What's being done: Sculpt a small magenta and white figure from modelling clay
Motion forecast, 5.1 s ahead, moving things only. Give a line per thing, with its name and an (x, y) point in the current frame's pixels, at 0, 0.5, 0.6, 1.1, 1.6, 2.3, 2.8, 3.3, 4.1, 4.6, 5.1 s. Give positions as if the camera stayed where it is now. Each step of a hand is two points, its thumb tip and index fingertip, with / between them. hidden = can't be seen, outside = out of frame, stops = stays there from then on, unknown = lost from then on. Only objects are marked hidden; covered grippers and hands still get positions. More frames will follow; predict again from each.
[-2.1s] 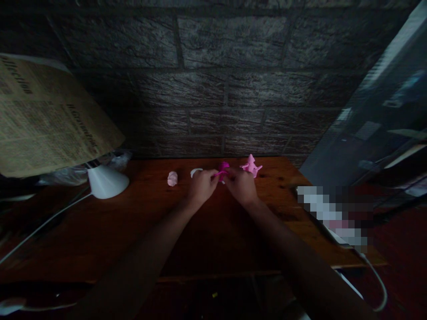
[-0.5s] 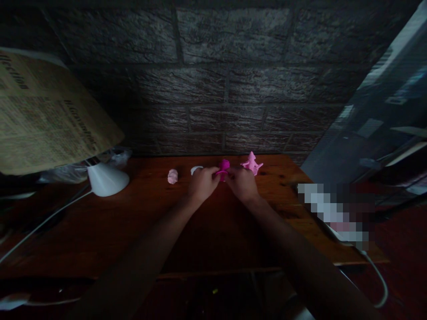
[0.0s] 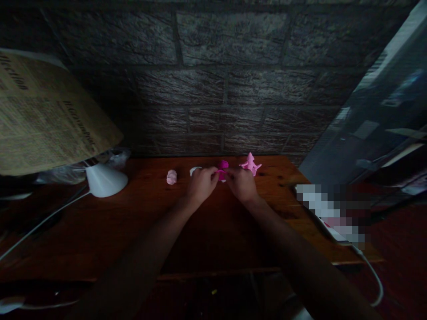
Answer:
magenta clay cone: (222, 175) (219, 173) (219, 174) (222, 173) (217, 168) (217, 166) (219, 166) stops
small white clay piece: (224, 180) (224, 180) (224, 180) (224, 180) (224, 180) (228, 166) (227, 163) (227, 163) (223, 165) stops
left hand: (218, 173)/(221, 174) (216, 172)/(221, 169) (218, 172)/(222, 171) (222, 171)/(227, 169) (213, 162)/(218, 163) (213, 164)/(216, 162) (215, 163)/(218, 162) stops
right hand: (226, 174)/(220, 174) (222, 175)/(217, 178) (223, 175)/(218, 177) (227, 173)/(221, 173) (228, 171)/(224, 168) (227, 172)/(223, 166) (227, 168)/(224, 160) (224, 168)/(225, 158) (222, 167)/(219, 165) stops

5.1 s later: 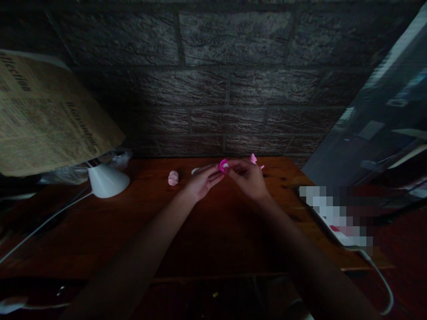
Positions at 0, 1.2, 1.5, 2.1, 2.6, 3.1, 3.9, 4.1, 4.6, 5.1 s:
small white clay piece: (225, 165) (228, 182) (230, 174) (250, 203) stops
left hand: (219, 166)/(221, 163) (212, 163)/(212, 160) (217, 165)/(219, 162) (225, 167)/(220, 166) (224, 173)/(228, 173) (225, 174)/(228, 167) (222, 171)/(222, 168) (224, 173)/(223, 169) (219, 168)/(219, 166) (220, 168)/(221, 165)
right hand: (225, 167)/(223, 165) (231, 179)/(227, 182) (229, 164)/(226, 169) (229, 167)/(226, 165) (229, 168)/(224, 169) (228, 174)/(220, 172) (225, 176)/(218, 168) (224, 174)/(219, 167) (221, 176)/(217, 170) (223, 172)/(220, 169)

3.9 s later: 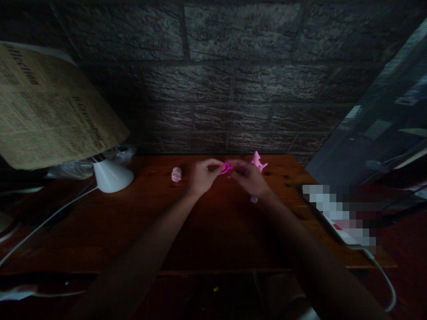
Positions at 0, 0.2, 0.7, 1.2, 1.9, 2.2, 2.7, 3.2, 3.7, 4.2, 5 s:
magenta clay cone: (226, 168) (225, 168) (222, 167) (225, 166) (228, 167) (229, 167) (232, 167) (232, 166) (228, 165) (230, 169) (217, 166)
right hand: (228, 173)/(221, 165) (226, 171)/(221, 164) (224, 172)/(220, 167) (226, 169)/(223, 166) (226, 168)/(222, 166) (227, 169)/(223, 162) (231, 165)/(225, 165) (229, 166)/(226, 163) (228, 167)/(224, 163) (230, 169)/(224, 168) (225, 172)/(220, 167)

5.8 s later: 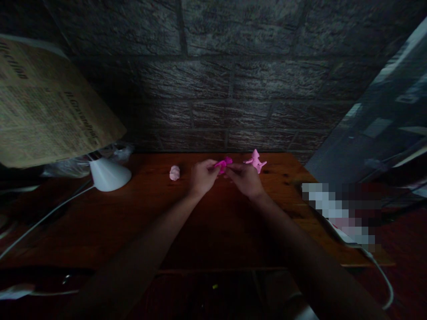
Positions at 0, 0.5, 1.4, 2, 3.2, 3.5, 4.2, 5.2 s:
right hand: (225, 169)/(219, 170) (227, 166)/(224, 162) (228, 169)/(223, 163) (225, 171)/(224, 165) stops

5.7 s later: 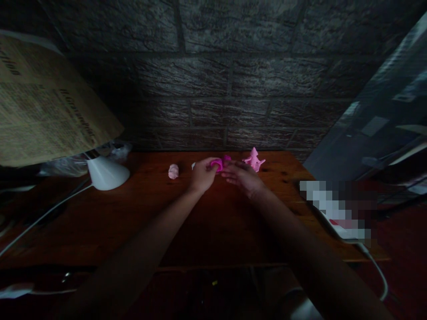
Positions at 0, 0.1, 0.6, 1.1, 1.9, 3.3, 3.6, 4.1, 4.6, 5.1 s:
magenta clay cone: (217, 164) (219, 165) (222, 166) (221, 169) (229, 161) (221, 159) (222, 159) (226, 163) stops
small white clay piece: hidden hidden hidden hidden (252, 195) hidden (235, 177) (236, 158) (232, 162) (231, 164)
left hand: (218, 165)/(223, 160) (218, 165)/(224, 159) (219, 166)/(227, 160) (218, 166)/(226, 162) (230, 169)/(230, 155) (221, 163)/(219, 157) (222, 164)/(222, 157) (233, 171)/(232, 165) stops
right hand: (224, 164)/(223, 164) (223, 164)/(223, 163) (223, 163)/(223, 166) (223, 162)/(222, 169) (229, 160)/(230, 161) (247, 201)/(241, 194) (236, 173)/(232, 170) (239, 162)/(237, 154) (233, 168)/(230, 162) (231, 169)/(227, 164)

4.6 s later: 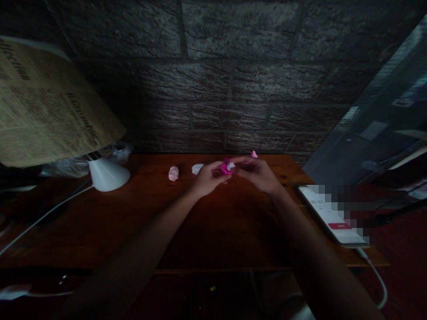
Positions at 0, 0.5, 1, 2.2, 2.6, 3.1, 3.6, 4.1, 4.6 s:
small white clay piece: (231, 165) (230, 167) (230, 167) (232, 181) stops
left hand: (233, 177)/(232, 167) (232, 177)/(230, 168) (233, 179)/(233, 169) (227, 167)/(227, 159) (230, 170)/(231, 164) (228, 169)/(231, 167) (227, 170)/(232, 170) (229, 171)/(232, 164) (225, 169)/(226, 164)
right hand: (232, 171)/(229, 165) (230, 172)/(226, 167) (229, 172)/(227, 169) (230, 175)/(228, 176) (230, 163)/(228, 166) (233, 164)/(232, 172) (231, 161)/(232, 172) (230, 166)/(229, 171) (227, 169)/(224, 160)

